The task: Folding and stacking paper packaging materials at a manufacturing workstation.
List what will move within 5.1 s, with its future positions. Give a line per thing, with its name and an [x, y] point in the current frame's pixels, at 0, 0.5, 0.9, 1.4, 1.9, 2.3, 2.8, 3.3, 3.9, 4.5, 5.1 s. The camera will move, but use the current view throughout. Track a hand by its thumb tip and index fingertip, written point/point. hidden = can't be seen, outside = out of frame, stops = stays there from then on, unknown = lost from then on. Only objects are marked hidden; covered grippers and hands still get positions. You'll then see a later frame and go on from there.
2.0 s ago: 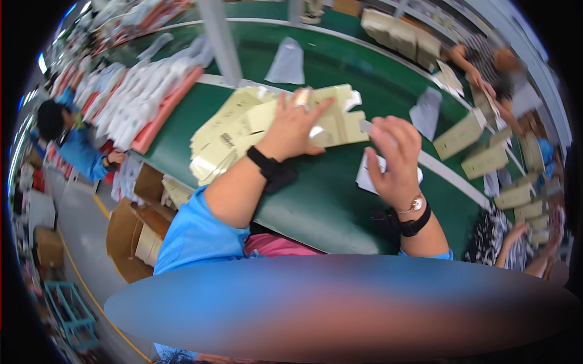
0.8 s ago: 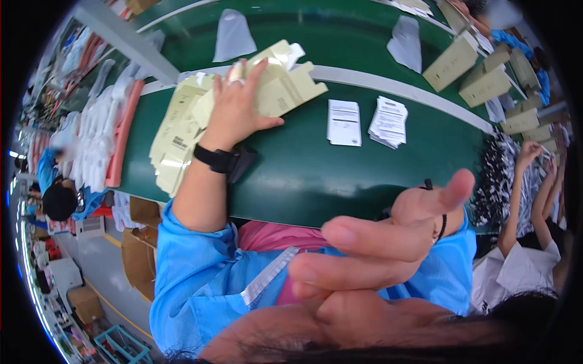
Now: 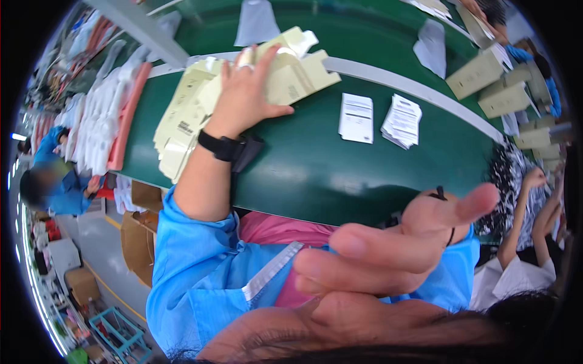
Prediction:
pale yellow carton: [276, 78] [298, 85] [225, 80] [251, 102] [299, 111] [402, 168] [408, 177] [399, 174] [308, 82] [329, 111] [389, 180]
white printed leaflet: hidden hidden hidden hidden hidden hidden hidden hidden [359, 159] [364, 148] hidden
left hand: [287, 107]/[277, 47] [310, 110]/[305, 50] [238, 106]/[218, 48] [257, 135]/[248, 78] [305, 121]/[303, 100] [395, 187]/[410, 180] [398, 197]/[419, 185] [393, 197]/[415, 180] [311, 103]/[283, 72] [328, 135]/[312, 101] [368, 201]/[380, 163]
right hand: [329, 297]/[315, 256] [346, 307]/[341, 260] [309, 289]/[290, 244] [289, 134]/[262, 86] [336, 148]/[378, 73] [411, 188]/[434, 153] [417, 196]/[426, 158] [406, 191]/[417, 159] [348, 162]/[342, 136] [381, 152]/[383, 149] [385, 195]/[389, 182]

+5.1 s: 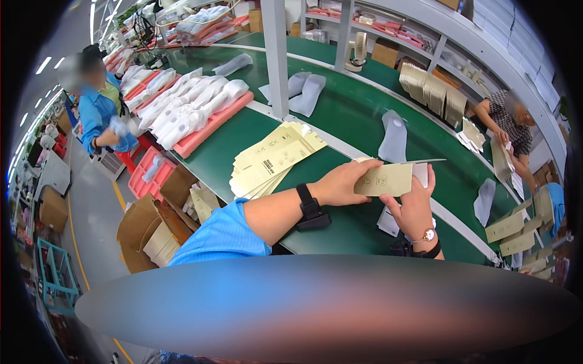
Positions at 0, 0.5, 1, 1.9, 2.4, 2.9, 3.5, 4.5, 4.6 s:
pale yellow carton: [390, 179] [440, 166] [462, 190] [497, 233] stops
pale yellow carton: [281, 153] [281, 153] [302, 149] [394, 173] [406, 205] [401, 203] [404, 185] [400, 170] [406, 176]
white printed leaflet: [389, 221] [389, 221] [389, 221] [389, 221] [389, 221] [389, 221] [389, 221] [436, 188] hidden
left hand: [369, 201]/[381, 162] [363, 169]/[362, 134] [349, 164]/[348, 137] [385, 202]/[411, 164] [398, 214]/[412, 206] [395, 203]/[412, 198] [393, 195]/[404, 159] [388, 188]/[381, 148] [388, 195]/[386, 153]
right hand: [385, 195]/[390, 182] [440, 182]/[449, 173] [463, 193]/[478, 184] [422, 204]/[438, 183] [424, 219]/[443, 188] [408, 218]/[412, 197] [405, 214]/[420, 187] [431, 210]/[434, 209] [444, 199]/[446, 200]

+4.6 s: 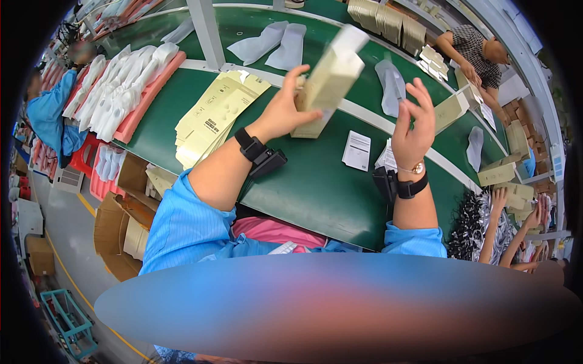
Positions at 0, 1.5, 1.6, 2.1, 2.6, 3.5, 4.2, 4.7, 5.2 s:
pale yellow carton: [328, 86] [404, 89] [437, 103] stops
pale yellow carton: [219, 107] [228, 97] [234, 89] [330, 122] [334, 114] [333, 108] [324, 91] [299, 67] [297, 67]
left hand: [320, 113]/[304, 69] [273, 96]/[249, 56] [281, 95]/[263, 50] [323, 151]/[319, 131] [323, 146]/[322, 127] [324, 141]/[335, 147] [307, 89]/[330, 89] [299, 78]/[294, 68] [300, 79]/[286, 65]
right hand: [388, 101]/[391, 102] [408, 100]/[412, 82] [404, 100]/[411, 81] [321, 181]/[342, 100] [333, 163]/[340, 119] [333, 141]/[342, 126] [321, 142]/[318, 140] [345, 138]/[343, 122] [356, 166]/[355, 154]

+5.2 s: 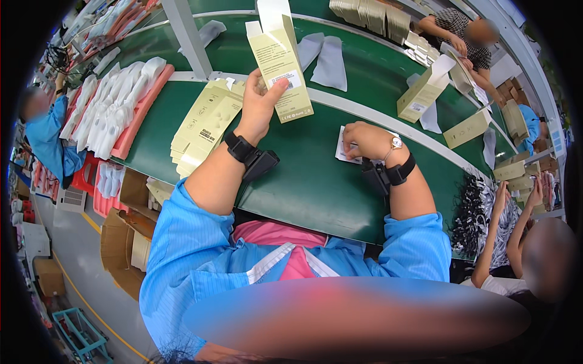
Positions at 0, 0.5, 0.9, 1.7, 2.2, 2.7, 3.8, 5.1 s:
pale yellow carton: [280, 69] [286, 72] [301, 71] [342, 104] [408, 89] [436, 104] stops
pale yellow carton: [210, 121] [210, 121] [210, 121] [210, 121] [210, 113] [227, 98] [307, 91] [326, 123]
white printed leaflet: [346, 146] [346, 144] [357, 86] hidden hidden hidden hidden hidden
left hand: [286, 80]/[271, 67] [289, 82]/[276, 69] [300, 95]/[281, 69] [320, 128]/[312, 84] [259, 97]/[242, 72] [276, 92]/[269, 65] [303, 120]/[306, 78] [315, 138]/[330, 112]
right hand: [352, 162]/[350, 150] [353, 164]/[350, 149] [370, 100]/[372, 97] [351, 114]/[351, 99] [416, 82]/[422, 83] [420, 84]/[433, 78] [340, 122]/[369, 70] [342, 130]/[339, 86]

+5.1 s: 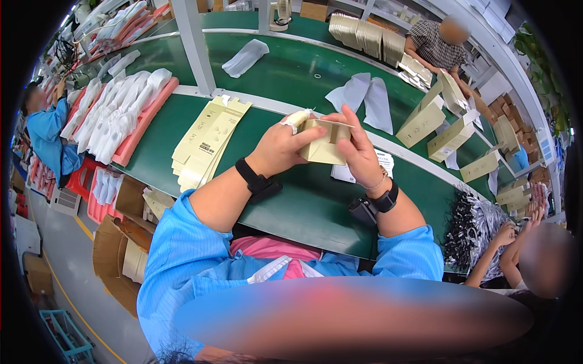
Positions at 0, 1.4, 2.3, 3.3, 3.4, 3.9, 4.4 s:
pale yellow carton: [323, 141] [289, 95] [322, 108] [359, 86] stops
pale yellow carton: [211, 135] [211, 135] [211, 135] [209, 132] [207, 133] [264, 118] [265, 118]
left hand: [312, 156]/[327, 132] [294, 116]/[267, 80] [304, 142]/[308, 96] [257, 117]/[256, 100] [258, 117]/[259, 102] [312, 146]/[329, 132] [309, 147]/[320, 108]
right hand: [337, 148]/[336, 107] [338, 173]/[317, 143] [340, 130]/[339, 119] [373, 110]/[382, 87] [377, 107]/[387, 85] [315, 144]/[313, 121] [331, 135]/[330, 116]

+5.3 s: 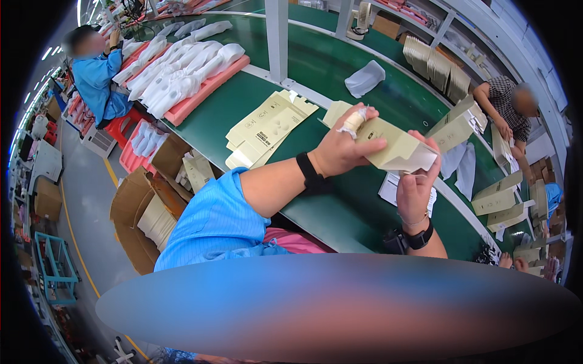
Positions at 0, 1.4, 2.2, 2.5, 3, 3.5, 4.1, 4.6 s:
pale yellow carton: [383, 141] [385, 160] [391, 131] [359, 112] [361, 118] [365, 117] [396, 146] [433, 131]
left hand: [373, 162]/[387, 141] [374, 170]/[390, 153] [374, 144]/[365, 94] [360, 128]/[343, 92] [362, 132]/[347, 97] [364, 134]/[351, 98] [373, 166]/[386, 128] [373, 151]/[383, 128]
right hand: [410, 176]/[428, 138] [392, 178]/[394, 158] [387, 167]/[399, 146] [381, 183]/[375, 159] [384, 206]/[388, 187] [393, 189]/[392, 181] [398, 157]/[400, 152] [446, 139]/[450, 134]

